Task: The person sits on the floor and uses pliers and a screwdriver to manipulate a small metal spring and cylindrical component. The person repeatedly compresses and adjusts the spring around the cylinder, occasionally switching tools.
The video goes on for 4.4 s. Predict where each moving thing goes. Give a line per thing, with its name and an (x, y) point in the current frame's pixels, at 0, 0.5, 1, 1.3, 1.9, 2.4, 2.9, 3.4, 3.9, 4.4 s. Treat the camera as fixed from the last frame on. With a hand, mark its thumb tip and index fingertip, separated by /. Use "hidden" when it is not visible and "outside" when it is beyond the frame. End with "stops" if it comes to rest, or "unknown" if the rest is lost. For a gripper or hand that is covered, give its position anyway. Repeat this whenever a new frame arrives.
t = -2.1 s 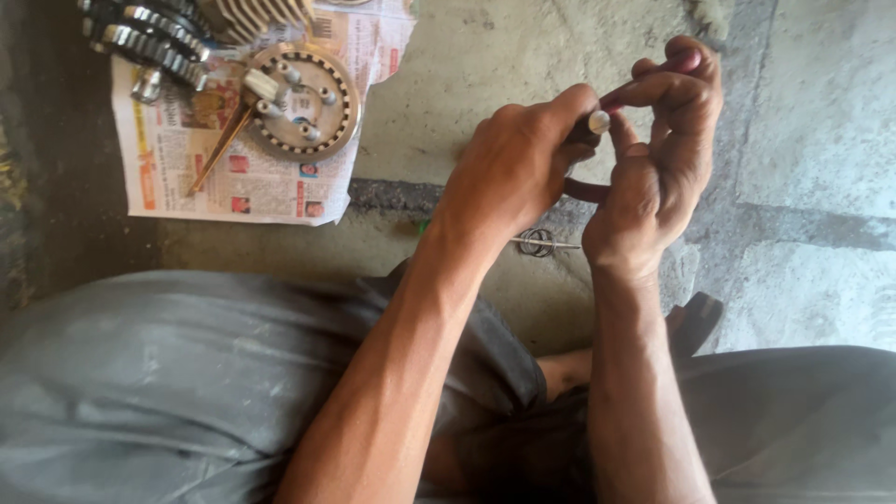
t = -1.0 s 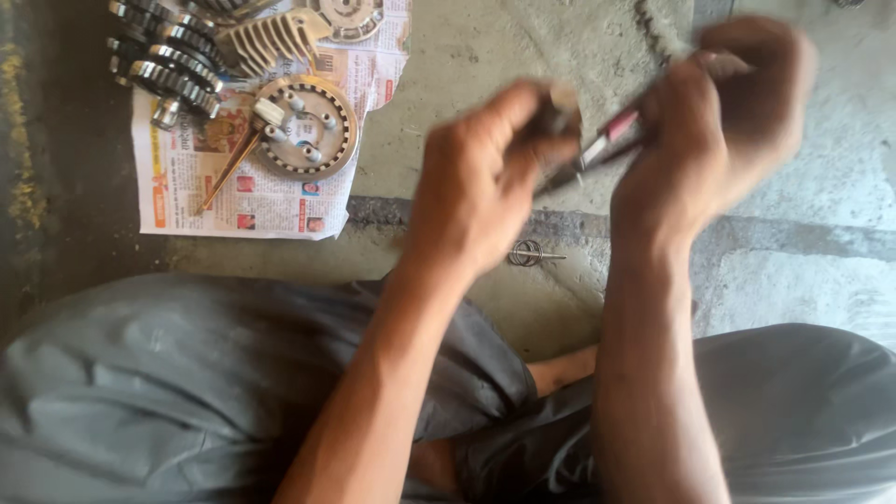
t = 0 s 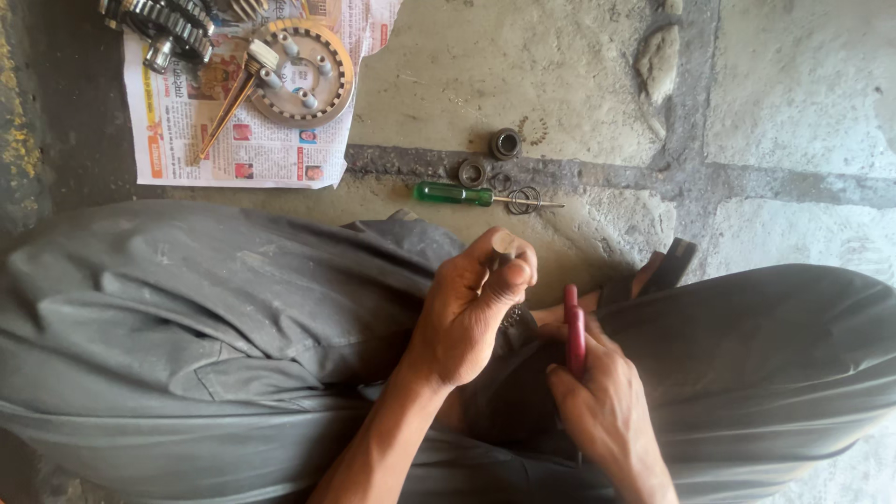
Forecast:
steel shaft with gear: (505, 269) (523, 275) (515, 280) (510, 268) hidden hidden (452, 302) (459, 270) (478, 274) (479, 282)
red-handled pliers: (575, 350) (666, 283) (669, 266) (657, 260) (644, 254) (647, 253) (651, 252) (643, 252) (650, 264) (651, 278)
left hand: (517, 264)/(522, 284) (535, 278)/(538, 299) (525, 278)/(526, 304) (530, 267)/(530, 294) (536, 260)/(539, 285) (530, 247)/(534, 275) (446, 248)/(480, 276) (437, 240)/(467, 256) (472, 253)/(493, 271) (478, 269)/(498, 286)
right hand: (556, 374)/(548, 331) (677, 319)/(663, 236) (689, 272)/(699, 189) (683, 247)/(686, 188) (671, 238)/(664, 185) (673, 239)/(668, 186) (681, 241)/(675, 188) (674, 240)/(665, 188) (682, 260)/(684, 194) (704, 278)/(687, 205)

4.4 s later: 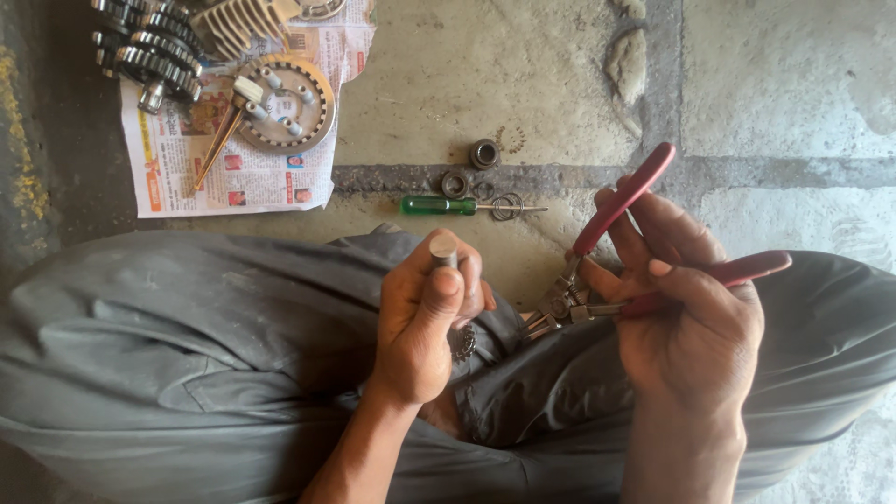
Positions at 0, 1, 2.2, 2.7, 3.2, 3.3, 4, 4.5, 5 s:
steel shaft with gear: (449, 284) (456, 286) (466, 291) (481, 302) (495, 305) (503, 309) (511, 301) (523, 327) (511, 316)
red-handled pliers: (620, 270) (611, 277) (599, 276) (550, 256) (552, 260) (553, 258) (577, 295) (568, 317) (561, 332)
left hand: (444, 272)/(471, 287) (452, 276)/(477, 290) (467, 293)/(485, 307) (478, 314)/(493, 329) (500, 318)/(503, 329) (510, 320)/(506, 330) (518, 309)/(518, 318) (533, 342)/(526, 335) (520, 323)/(539, 332)
right hand: (668, 267)/(649, 198) (661, 272)/(647, 190) (646, 261)/(634, 182) (572, 238)/(561, 169) (572, 231)/(575, 170) (575, 228)/(586, 167) (609, 294)/(626, 234) (638, 352)/(623, 259) (621, 355)/(615, 306)

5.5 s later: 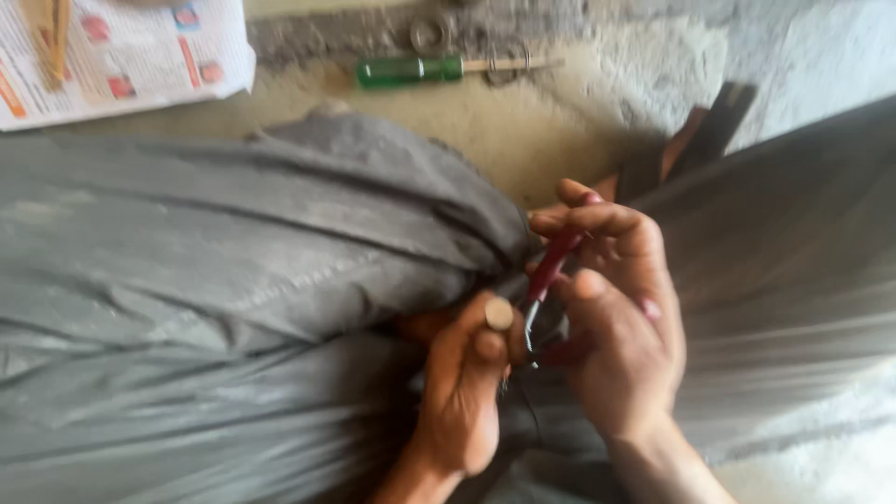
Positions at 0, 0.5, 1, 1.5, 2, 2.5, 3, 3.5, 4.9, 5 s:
steel shaft with gear: (497, 330) (496, 345) (490, 352) (523, 363) (531, 365) (533, 367) (538, 371) (521, 360) (528, 253) (520, 202)
red-handled pliers: (557, 315) (567, 298) (577, 309) (595, 318) (596, 318) (580, 304) (566, 308) (571, 349) (580, 257) (573, 218)
left hand: (482, 332)/(508, 355) (486, 352)/(511, 366) (467, 350)/(505, 370) (505, 366)/(525, 392) (513, 367)/(530, 391) (516, 371)/(528, 393) (521, 376)/(530, 393) (503, 368)/(523, 385) (505, 222)/(562, 253) (494, 198)/(554, 236)
right hand: (587, 278)/(586, 231) (631, 246)/(602, 185) (666, 270)/(623, 191) (669, 280)/(622, 204) (667, 272)/(624, 202) (657, 241)/(622, 184) (654, 251)/(612, 221) (632, 408)/(607, 350) (570, 264)/(598, 215) (564, 248)/(591, 191)

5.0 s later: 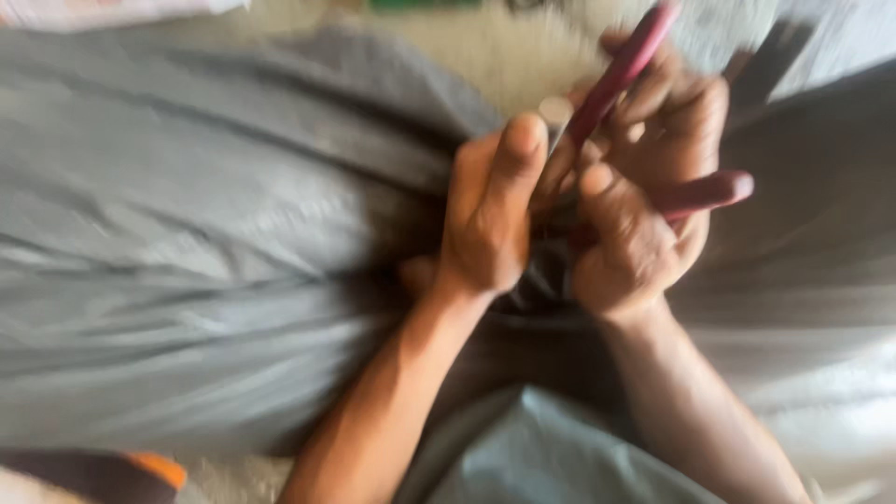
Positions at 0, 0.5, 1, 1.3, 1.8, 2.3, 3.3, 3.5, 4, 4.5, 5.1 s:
steel shaft with gear: (550, 147) (544, 178) (550, 221) (541, 218) (550, 207) (535, 214) (540, 209) (537, 209) (537, 201) (541, 203) (523, 180)
red-handled pliers: (609, 168) (602, 177) (611, 198) (611, 189) (636, 178) (606, 190) (616, 185) (615, 183) (614, 172) (622, 172) (636, 202)
green-handled screwdriver: (488, 22) (488, 22) (488, 22) (486, 20) (304, 189) (450, 360) (457, 331) (473, 323) hidden hidden (464, 361)
left hand: (525, 137)/(583, 191) (515, 151)/(575, 169) (430, 15)/outside outside (270, 301)/(254, 201) (419, 418)/(439, 373) (461, 391)/(432, 327) (501, 371)/(465, 374) (464, 416)/(436, 417) (504, 394)/(484, 385) (443, 424)/(453, 341)
right hand: (597, 200)/(630, 139) (581, 178)/(613, 135) (607, 199)/(633, 160) (608, 201)/(630, 163) (614, 189)/(635, 148) (597, 197)/(623, 158) (602, 192)/(624, 155) (597, 191)/(623, 153) (593, 181)/(622, 147) (598, 181)/(626, 142) (635, 178)/(673, 140)

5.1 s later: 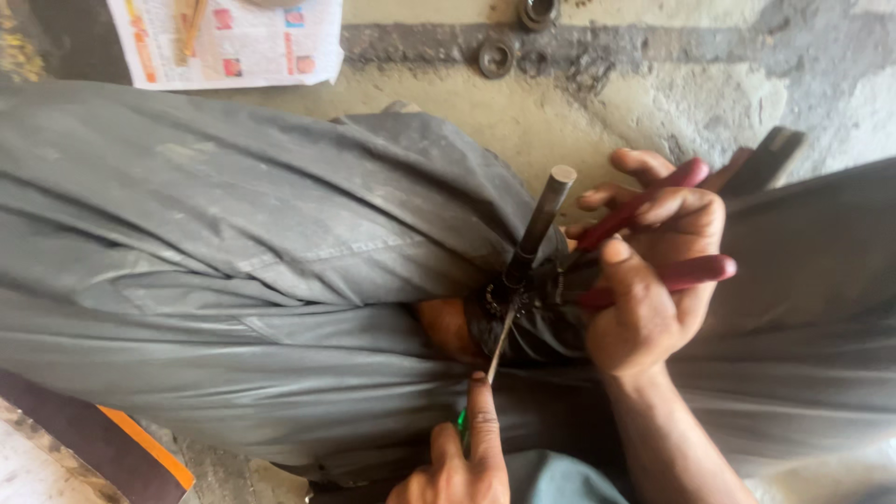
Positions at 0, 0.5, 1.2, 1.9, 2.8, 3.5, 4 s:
steel shaft with gear: (533, 239) (533, 239) (533, 239) (560, 190) (543, 143) (503, 323) (516, 370)
red-handled pliers: (609, 263) (601, 259) (665, 263) (662, 314) (562, 309) stops
green-handled screwdriver: (483, 392) (472, 406) (523, 266) (592, 344) (714, 375) (655, 294) (626, 256)
left hand: (459, 447)/(472, 371) (451, 452)/(451, 395) (502, 326)/(493, 274) (582, 221)/(581, 226) (552, 159)/outside (519, 230)/(531, 208) (521, 328)/(565, 285)
right hand: (611, 244)/(647, 215) (614, 236)/(644, 202) (656, 254)/(663, 205) (670, 333)/(644, 341) (708, 321)/(696, 278) unknown

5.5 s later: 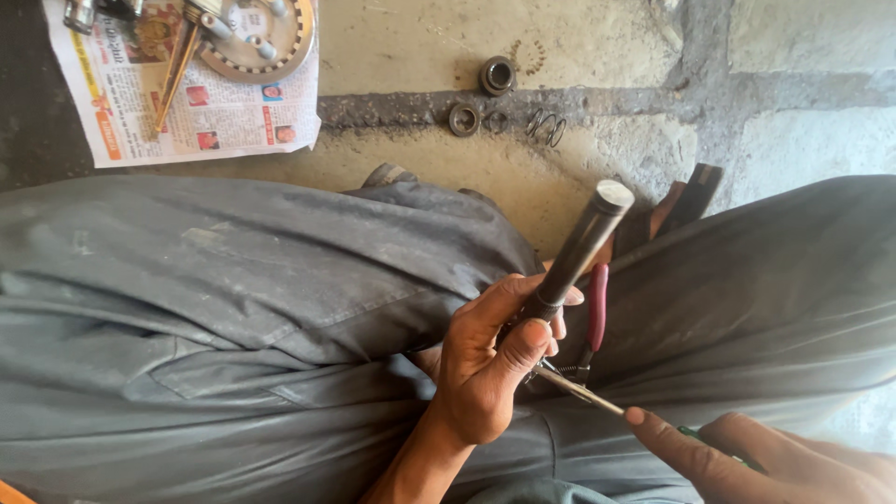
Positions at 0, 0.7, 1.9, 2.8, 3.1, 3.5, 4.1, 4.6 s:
steel shaft with gear: (560, 277) (553, 274) (531, 285) (501, 287) (513, 291) (511, 288) (510, 284) (529, 284)
green-handled screwdriver: (644, 420) (639, 420) (599, 427) (569, 424) (580, 419) (571, 417) (568, 416) (589, 439)
left hand: (546, 323)/(575, 288) (535, 317)/(562, 292) (530, 316)/(545, 296) (508, 309)/(520, 302) (515, 315)/(529, 307) (513, 308)/(526, 305) (514, 309)/(525, 305) (522, 313)/(541, 287)
right hand: (707, 489)/(656, 424) (700, 501)/(641, 423) (656, 493)/(600, 424) (621, 476)/(574, 414) (625, 479)/(577, 415) (606, 470)/(567, 408) (620, 473)/(574, 412) (621, 376)/(639, 319)

